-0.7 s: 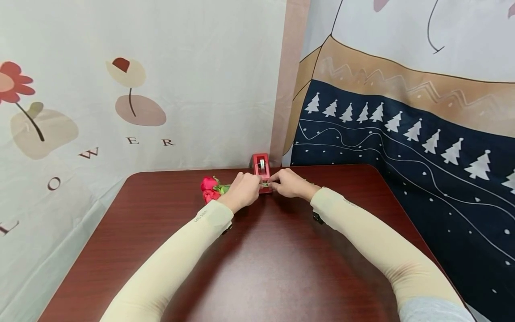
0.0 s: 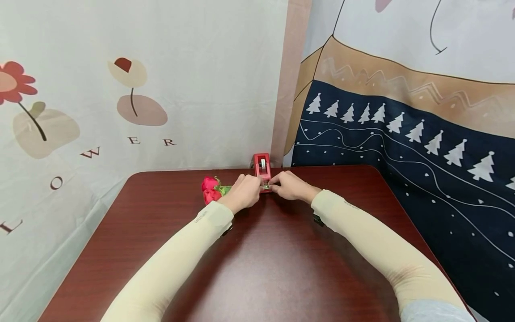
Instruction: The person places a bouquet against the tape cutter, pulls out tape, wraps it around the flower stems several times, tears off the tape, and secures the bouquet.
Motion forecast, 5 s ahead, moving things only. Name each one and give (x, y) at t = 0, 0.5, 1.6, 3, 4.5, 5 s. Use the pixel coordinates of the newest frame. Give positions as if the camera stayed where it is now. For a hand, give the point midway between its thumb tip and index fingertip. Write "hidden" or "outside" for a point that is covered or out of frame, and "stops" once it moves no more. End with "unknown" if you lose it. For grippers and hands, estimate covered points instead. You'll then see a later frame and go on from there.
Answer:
left hand: (254, 190) (256, 200) (254, 201) (257, 204) (253, 200) (252, 199)
right hand: (262, 188) (263, 199) (264, 205) (264, 201) stops

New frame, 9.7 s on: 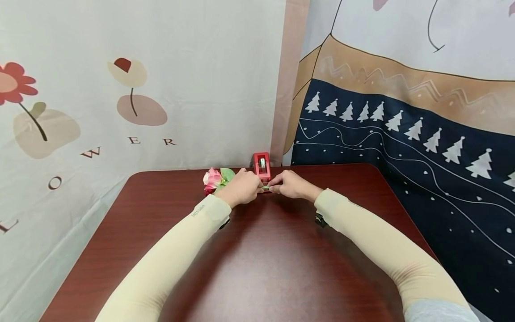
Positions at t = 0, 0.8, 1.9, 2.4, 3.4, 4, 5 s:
bouquet of red and pink roses: (226, 179) (224, 182) (222, 187) (221, 185) (221, 187) (216, 194) (216, 194)

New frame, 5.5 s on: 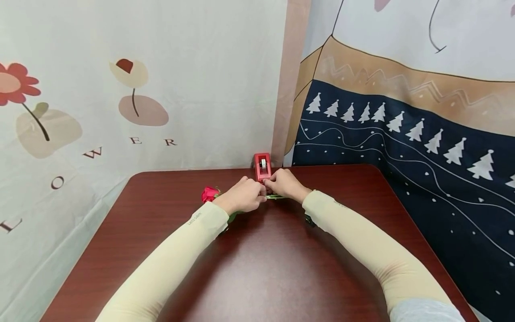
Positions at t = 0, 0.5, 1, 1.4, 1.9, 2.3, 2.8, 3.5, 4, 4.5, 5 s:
bouquet of red and pink roses: (217, 194) (218, 193) (218, 193) (219, 193) (221, 189) (218, 185) (216, 181) (225, 177) (234, 166) (238, 165) (240, 167)
left hand: (258, 201) (258, 201) (259, 201) (258, 203) (258, 203) (255, 199) (252, 197) (255, 194) (256, 185) (252, 188) (253, 193)
right hand: (260, 187) (261, 188) (261, 188) (262, 192) (264, 191) (268, 176) (263, 197) (264, 201) (267, 193) stops

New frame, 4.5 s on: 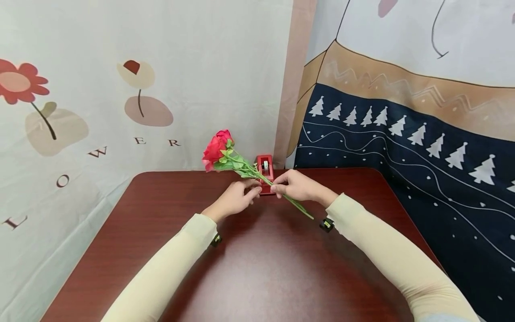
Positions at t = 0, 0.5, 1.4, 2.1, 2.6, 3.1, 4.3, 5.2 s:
bouquet of red and pink roses: (241, 166) (243, 168) (248, 165) (252, 163) (253, 162) (254, 161) (250, 166) (252, 164)

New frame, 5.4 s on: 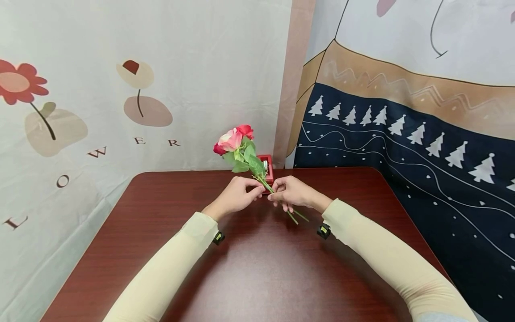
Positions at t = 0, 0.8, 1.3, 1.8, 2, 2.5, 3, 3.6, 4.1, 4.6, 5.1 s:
bouquet of red and pink roses: (251, 164) (249, 166) (251, 165) (253, 162) (252, 162) (248, 163) (251, 155) (246, 154) (216, 168) (206, 190) (200, 189)
left hand: (256, 192) (255, 189) (255, 190) (255, 188) (254, 188) (254, 186) (256, 176) (246, 175) (212, 189) (199, 207) (190, 207)
right hand: (264, 199) (263, 196) (263, 200) (261, 201) (260, 200) (260, 196) (259, 186) (259, 191) (274, 191) (279, 193) (279, 194)

